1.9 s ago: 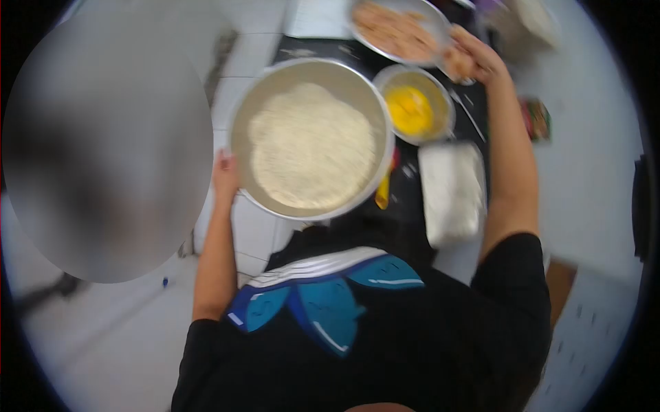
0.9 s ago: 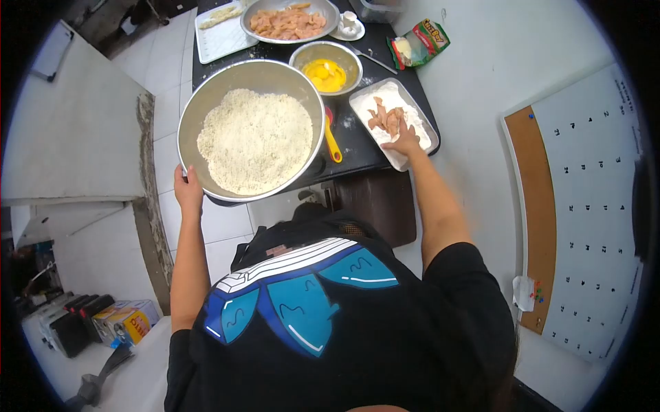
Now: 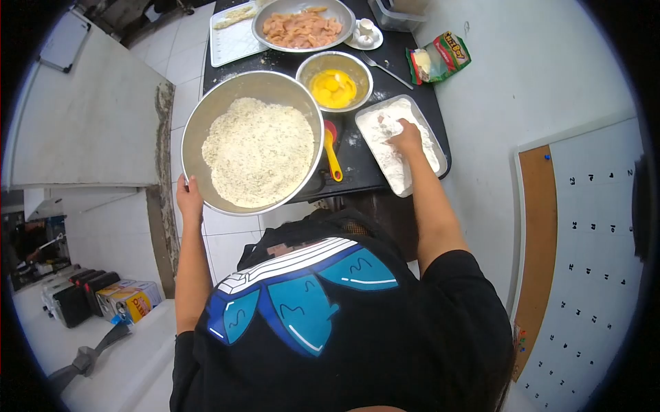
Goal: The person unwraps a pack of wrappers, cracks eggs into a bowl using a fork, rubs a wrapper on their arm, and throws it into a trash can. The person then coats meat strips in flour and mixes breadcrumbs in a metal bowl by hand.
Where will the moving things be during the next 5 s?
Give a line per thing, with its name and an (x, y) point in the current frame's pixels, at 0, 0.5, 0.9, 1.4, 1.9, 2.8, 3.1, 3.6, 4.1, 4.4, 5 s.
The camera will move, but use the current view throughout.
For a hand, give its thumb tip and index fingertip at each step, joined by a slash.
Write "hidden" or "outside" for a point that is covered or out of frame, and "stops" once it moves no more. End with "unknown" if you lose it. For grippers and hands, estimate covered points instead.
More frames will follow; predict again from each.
right hand: (388, 143)/(400, 121) (398, 150)/(406, 126) (408, 147)/(412, 133) (410, 150)/(416, 133) (408, 141)/(410, 126) (406, 134)/(413, 119) (402, 153)/(406, 133) (424, 140)/(420, 124) (407, 156)/(410, 139) (416, 147)/(416, 133) (405, 123)/(403, 116)

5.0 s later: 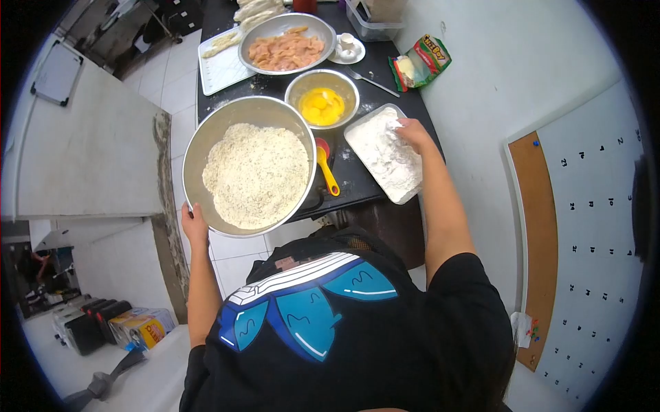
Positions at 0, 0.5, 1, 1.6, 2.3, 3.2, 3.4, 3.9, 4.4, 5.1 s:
right hand: (395, 131)/(392, 124) (405, 145)/(403, 135) (393, 129)/(393, 116) (416, 152)/(411, 148) (412, 137)/(411, 131) (400, 154)/(400, 142) (399, 151)/(400, 139) (415, 136)/(412, 124) (398, 153)/(396, 141) (406, 156)/(407, 147)

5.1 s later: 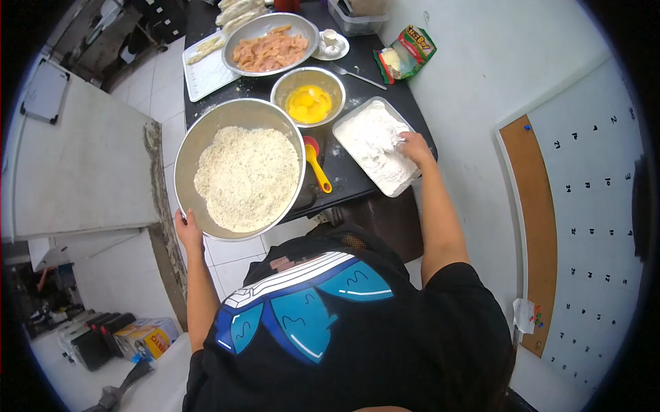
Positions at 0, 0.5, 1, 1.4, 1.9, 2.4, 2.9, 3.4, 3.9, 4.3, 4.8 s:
right hand: (397, 148)/(397, 139) (409, 155)/(403, 150) (393, 145)/(390, 135) (399, 142)/(400, 133) (377, 136)/(380, 129) (387, 144)/(388, 133) (366, 139)/(367, 127) (372, 154)/(373, 145) (384, 147)/(385, 135) (390, 165)/(387, 154) (394, 166)/(386, 157)

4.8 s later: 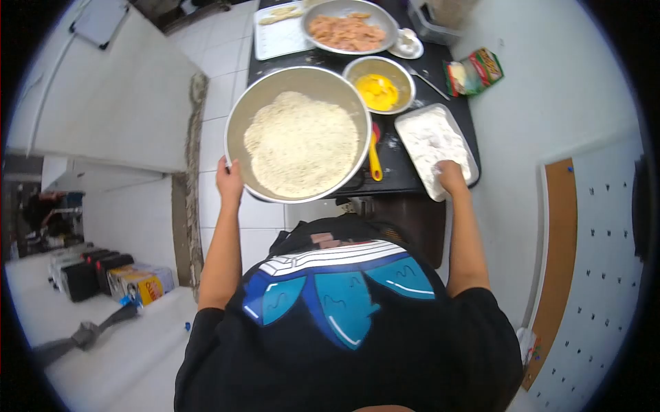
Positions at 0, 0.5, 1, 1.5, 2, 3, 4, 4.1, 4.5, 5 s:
single coated meat strip: hidden (451, 161) (416, 97) (389, 90) (385, 86) (390, 85) (392, 71) (382, 65) (295, 117) hidden
left hand: (235, 161)/(228, 156) (237, 160)/(228, 155) (237, 161)/(228, 156) (234, 162)/(229, 160) (233, 163)/(231, 161) (240, 160)/(225, 148) (292, 142)/(282, 124) (288, 149)/(272, 131) (290, 169)/(267, 138) (311, 123)/(307, 106)
right hand: (443, 173)/(438, 163) (456, 165)/(458, 153) (429, 96)/(430, 84) (395, 83)/(393, 80) (389, 82)/(384, 77) (392, 85)/(386, 77) (395, 74)/(392, 62) (384, 68)/(381, 55) (324, 123)/(307, 115) (333, 113)/(328, 102)

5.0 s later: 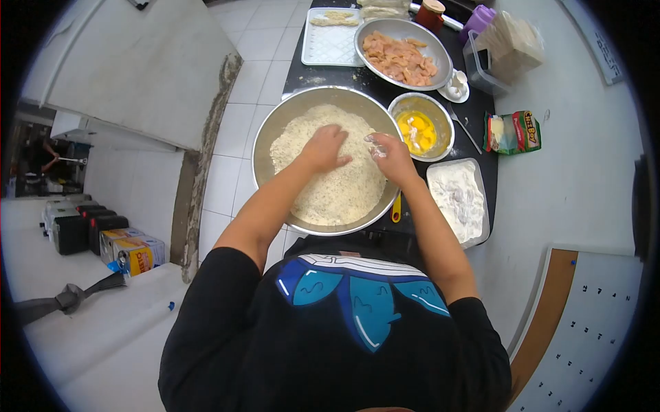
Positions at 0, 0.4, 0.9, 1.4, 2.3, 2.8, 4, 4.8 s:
left hand: (346, 153)/(346, 134) (351, 140)/(340, 138) (354, 149)/(346, 140) (360, 149)/(344, 156) (362, 178)/(361, 164) (359, 123)/(352, 128) (326, 144)/(317, 130) (348, 174)/(348, 156)

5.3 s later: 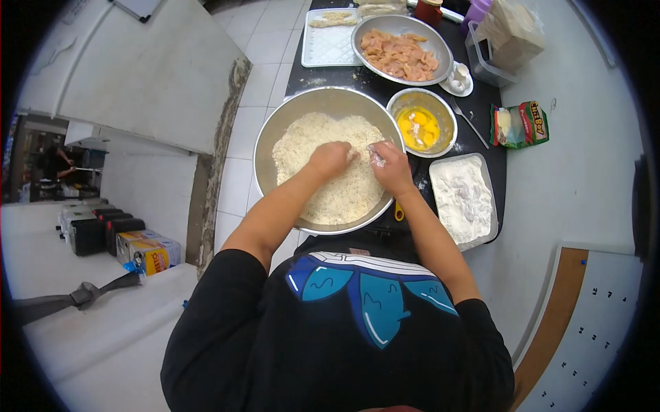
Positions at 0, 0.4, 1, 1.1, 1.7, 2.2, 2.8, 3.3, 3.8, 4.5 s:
single coated meat strip: hidden hidden hidden hidden hidden hidden (363, 157) hidden hidden (323, 58)
left hand: (357, 156)/(346, 154) (324, 123)/(318, 125) (347, 172)/(349, 157) (347, 169)/(344, 158) (345, 124)/(341, 127) (365, 147)/(355, 140) (360, 155)/(350, 157) (328, 140)/(331, 137) (340, 175)/(333, 160) (314, 64)/(313, 57)
right hand: (375, 156)/(372, 148) (374, 157)/(372, 147) (374, 156)/(372, 147) (374, 157)/(372, 148) (374, 155)/(372, 146) (375, 156)/(372, 148) (376, 155)/(374, 146) (376, 152)/(375, 143) (362, 183)/(364, 173) (367, 182)/(371, 169)

